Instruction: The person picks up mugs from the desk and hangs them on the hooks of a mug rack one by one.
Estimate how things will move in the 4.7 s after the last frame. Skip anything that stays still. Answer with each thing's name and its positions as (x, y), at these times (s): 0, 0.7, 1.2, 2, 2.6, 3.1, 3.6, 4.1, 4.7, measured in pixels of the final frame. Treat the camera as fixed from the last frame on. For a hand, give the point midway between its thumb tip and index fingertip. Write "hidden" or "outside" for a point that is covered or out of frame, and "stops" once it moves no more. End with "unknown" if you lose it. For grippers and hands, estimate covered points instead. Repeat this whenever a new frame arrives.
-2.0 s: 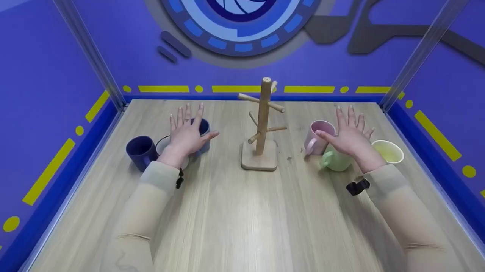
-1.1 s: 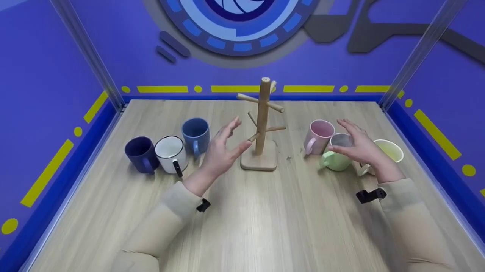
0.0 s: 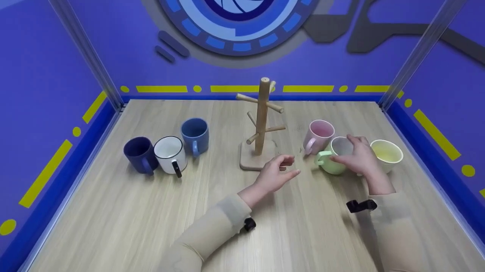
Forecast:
light green ribbed mug: (336, 156) (318, 163) (301, 164) (261, 162) (256, 158) stops
left hand: (299, 167) (307, 167) (293, 164) (255, 160) (249, 156) (247, 154) (246, 153) (246, 145) (255, 143)
right hand: (340, 148) (329, 155) (313, 159) (275, 158) (269, 153) (268, 153) (268, 152) (280, 139) (283, 128)

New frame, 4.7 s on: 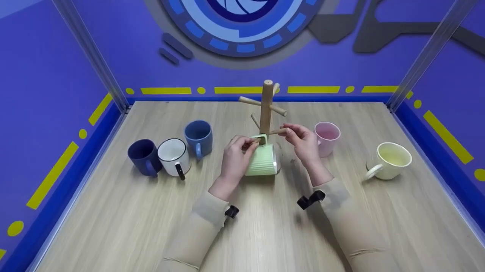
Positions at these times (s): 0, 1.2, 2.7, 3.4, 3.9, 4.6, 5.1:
light green ribbed mug: (261, 159) (251, 147) (248, 141) stops
pink mug: (327, 138) (327, 138) (327, 138) (326, 134) (332, 135) (321, 150) (306, 164)
left hand: (259, 146) (251, 126) (252, 121) (252, 121) (249, 123) (279, 147) (296, 161)
right hand: (288, 130) (276, 148) (303, 152) (316, 153) (329, 149) (326, 146) (314, 155)

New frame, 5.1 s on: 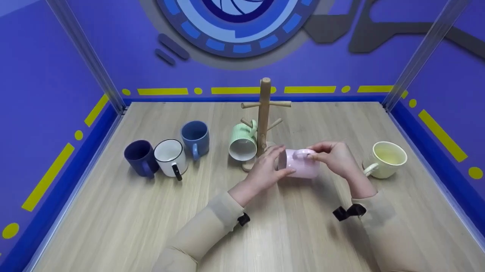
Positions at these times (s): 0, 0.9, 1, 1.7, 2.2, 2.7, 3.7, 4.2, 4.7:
light green ribbed mug: (242, 142) (242, 142) (242, 142) (242, 142) (242, 142) (242, 142) (242, 142) (242, 142) (253, 125)
pink mug: (302, 164) (288, 171) (286, 171) (275, 160) (272, 155) (270, 154) (270, 156) (270, 156) (261, 155)
left hand: (292, 160) (284, 172) (280, 172) (269, 164) (266, 166) (263, 164) (263, 146) (270, 147) (260, 143)
right hand: (310, 155) (295, 158) (293, 157) (284, 154) (280, 149) (279, 148) (284, 122) (280, 121) (286, 128)

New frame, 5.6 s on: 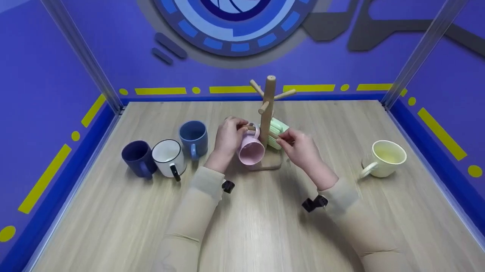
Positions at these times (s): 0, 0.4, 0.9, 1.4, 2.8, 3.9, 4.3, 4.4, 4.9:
pink mug: (252, 147) (247, 144) (244, 141) stops
pale yellow mug: (386, 159) (386, 159) (386, 159) (386, 159) (386, 159) (373, 167) (346, 168) (337, 168) (319, 173)
left hand: (250, 128) (249, 124) (249, 121) (249, 121) (254, 128) (296, 164) (309, 161) (313, 161) (319, 161)
right hand: (281, 142) (273, 146) (267, 147) (267, 147) (365, 173) (364, 159) (352, 153) (347, 152) (328, 154)

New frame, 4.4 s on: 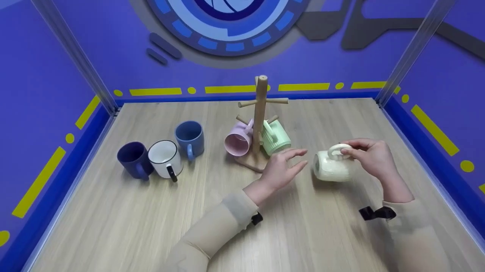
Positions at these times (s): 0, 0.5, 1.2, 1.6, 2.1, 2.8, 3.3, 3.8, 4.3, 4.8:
pale yellow mug: (333, 165) (315, 171) (290, 172) (274, 169) (266, 164) (262, 161) stops
left hand: (309, 159) (315, 159) (285, 159) (266, 156) (258, 153) (255, 154) (255, 155) (246, 152) (217, 146) (197, 147)
right hand: (342, 150) (324, 152) (301, 161) (286, 166) (279, 163) (274, 163) (278, 162) (289, 149) (270, 142) (227, 144)

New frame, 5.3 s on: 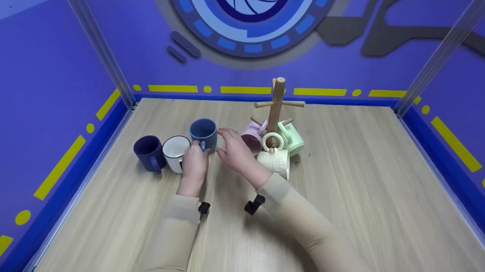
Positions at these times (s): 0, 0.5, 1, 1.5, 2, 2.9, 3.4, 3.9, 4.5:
steel blue mug: (204, 134) (204, 135) (207, 137) (213, 137) (213, 138) (217, 140) (235, 137) (254, 133) (260, 130)
left hand: (208, 150) (206, 152) (207, 151) (207, 143) (206, 138) (211, 126) (227, 133) (242, 123) (249, 120)
right hand: (220, 143) (217, 142) (218, 141) (222, 138) (215, 136) (231, 137) (252, 135) (271, 133) (276, 130)

